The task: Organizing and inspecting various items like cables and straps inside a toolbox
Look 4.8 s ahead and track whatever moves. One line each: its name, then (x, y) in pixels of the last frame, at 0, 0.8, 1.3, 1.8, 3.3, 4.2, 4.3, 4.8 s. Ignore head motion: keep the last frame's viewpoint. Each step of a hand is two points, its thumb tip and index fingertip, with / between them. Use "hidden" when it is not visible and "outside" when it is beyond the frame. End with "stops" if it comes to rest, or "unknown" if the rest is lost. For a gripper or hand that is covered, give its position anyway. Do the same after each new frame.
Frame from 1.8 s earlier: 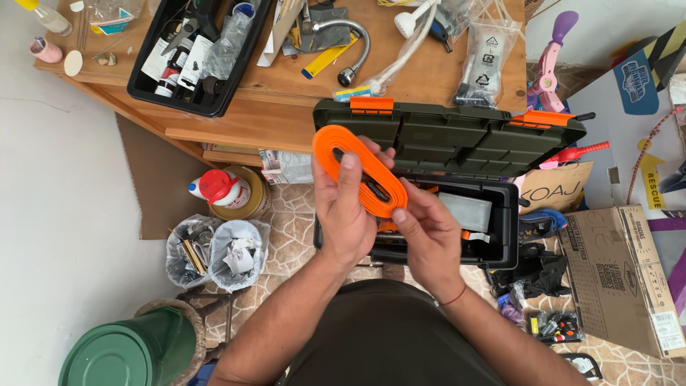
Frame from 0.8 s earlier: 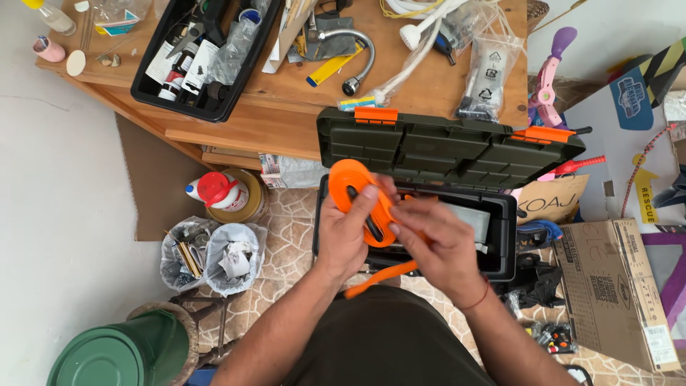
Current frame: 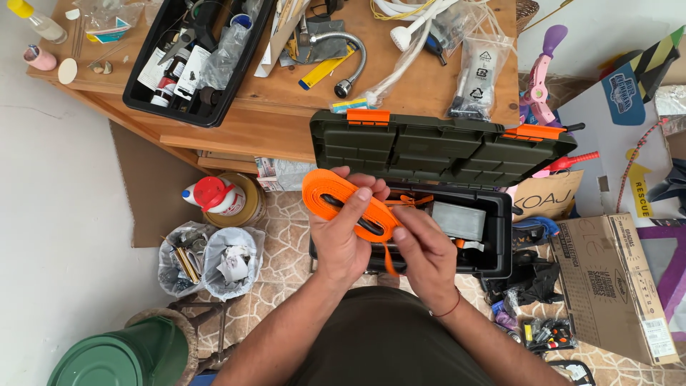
coiled orange strap: (349, 206) (400, 231) (360, 207) (345, 201) (368, 213) (371, 187) (345, 197) (301, 268)
left hand: (369, 194)/(346, 173) (400, 227)/(409, 199) (373, 196)/(374, 177) (322, 181)/(328, 166) (378, 187)/(378, 176) (386, 203)/(374, 175) (359, 210)/(348, 185) (303, 273)/(305, 259)
right hand: (398, 227)/(396, 202) (421, 208)/(420, 197) (396, 219)/(390, 209) (385, 231)/(382, 218) (389, 215)/(383, 205) (410, 228)/(410, 208) (421, 213)/(419, 198) (410, 248)/(411, 233)

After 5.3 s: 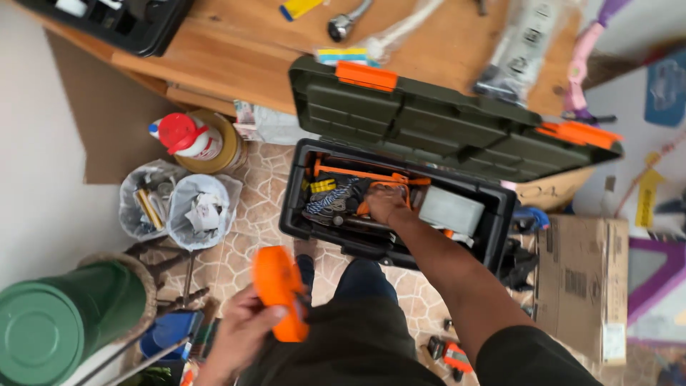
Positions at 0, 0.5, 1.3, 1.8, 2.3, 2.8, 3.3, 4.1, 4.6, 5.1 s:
coiled orange strap: (280, 292) (299, 274) (265, 267) (263, 209) (236, 169) (248, 12) outside outside outside outside
loose orange strap: (388, 194) (387, 193) (386, 214) (519, 259) (467, 300) (448, 308) (457, 316) (447, 317) (438, 317) (458, 338)
left hand: (283, 308)/(292, 287) (307, 283)/(308, 264) (271, 279)/(274, 260) (270, 220)/(269, 199) (245, 181)/(241, 160) (252, 39)/(229, 22) (254, 4)/outside (264, 1)/(252, 18) (275, 2)/outside (276, 35)/outside
right hand: (378, 205)/(368, 202) (370, 206)/(368, 202) (394, 214)/(394, 197) (548, 254)/(531, 230) (518, 291)/(487, 251) (497, 304)/(450, 274) (498, 316)/(451, 288) (477, 314)/(446, 283) (472, 309)/(443, 285) (489, 312)/(441, 290)

